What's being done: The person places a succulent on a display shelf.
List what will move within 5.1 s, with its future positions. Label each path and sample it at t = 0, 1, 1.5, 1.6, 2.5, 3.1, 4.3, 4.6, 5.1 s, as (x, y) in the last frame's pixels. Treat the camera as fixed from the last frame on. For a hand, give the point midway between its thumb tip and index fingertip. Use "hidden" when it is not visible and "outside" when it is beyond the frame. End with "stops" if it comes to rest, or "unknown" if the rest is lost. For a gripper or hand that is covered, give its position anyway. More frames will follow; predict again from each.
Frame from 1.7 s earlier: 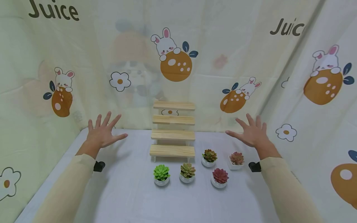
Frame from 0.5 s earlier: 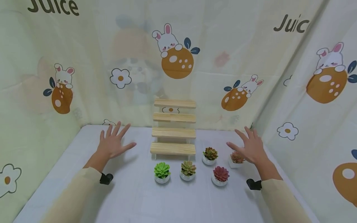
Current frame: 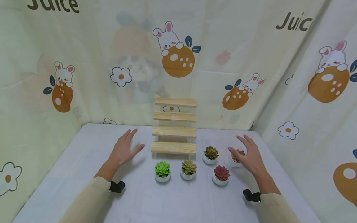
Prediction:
pink succulent in square white pot: (238, 158) (238, 157) (238, 157) (238, 157) (237, 157) (235, 151) (217, 137) (211, 133) (201, 127)
left hand: (147, 136) (160, 141) (162, 142) stops
right hand: (238, 141) (241, 152) (242, 157) (242, 158) (240, 158) (238, 152) (223, 138) (217, 135) (206, 128)

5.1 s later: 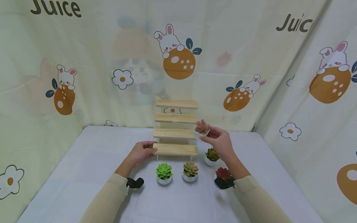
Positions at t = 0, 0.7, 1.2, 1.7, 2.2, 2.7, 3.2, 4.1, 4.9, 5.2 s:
pink succulent in square white pot: (202, 129) (191, 123) (184, 114) (176, 103) (170, 98) (168, 96) stops
right hand: (208, 130) (199, 123) (191, 115) (184, 104) (178, 99) (176, 98) (175, 97) (176, 96) (189, 107) (194, 113)

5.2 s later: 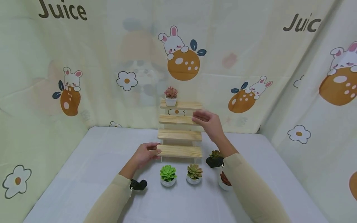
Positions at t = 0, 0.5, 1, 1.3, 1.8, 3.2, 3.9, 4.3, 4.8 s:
right hand: (198, 115) (210, 129) (221, 144) (229, 152) (232, 164) (229, 176) stops

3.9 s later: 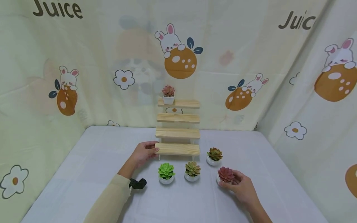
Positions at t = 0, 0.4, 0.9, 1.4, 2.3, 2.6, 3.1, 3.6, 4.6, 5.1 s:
dark red succulent in round white pot: (225, 176) (226, 177) (225, 176) (225, 175) (215, 169) (212, 165) (208, 157) (205, 148) (197, 127) (192, 118)
right hand: (227, 173) (226, 173) (226, 173) (226, 173) (218, 166) (214, 162) (210, 155) (207, 147) (201, 126) (196, 118)

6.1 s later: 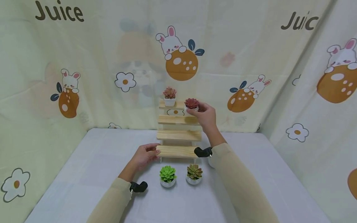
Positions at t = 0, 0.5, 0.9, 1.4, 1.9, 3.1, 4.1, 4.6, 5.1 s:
right hand: (196, 105) (196, 102) (195, 101) (195, 101) (195, 100) (205, 110) (217, 134) (224, 144) (224, 152)

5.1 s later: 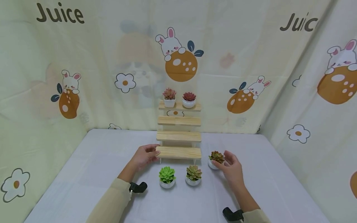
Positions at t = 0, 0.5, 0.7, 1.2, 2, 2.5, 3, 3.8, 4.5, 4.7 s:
dark olive-brown succulent in round white pot: (216, 160) (216, 160) (216, 160) (216, 159) (216, 159) (216, 159) (216, 160) (213, 156) (210, 152) (209, 150)
right hand: (224, 154) (221, 157) (220, 158) (219, 158) (220, 159) (220, 159) (219, 158) (217, 156) (213, 150) (212, 148)

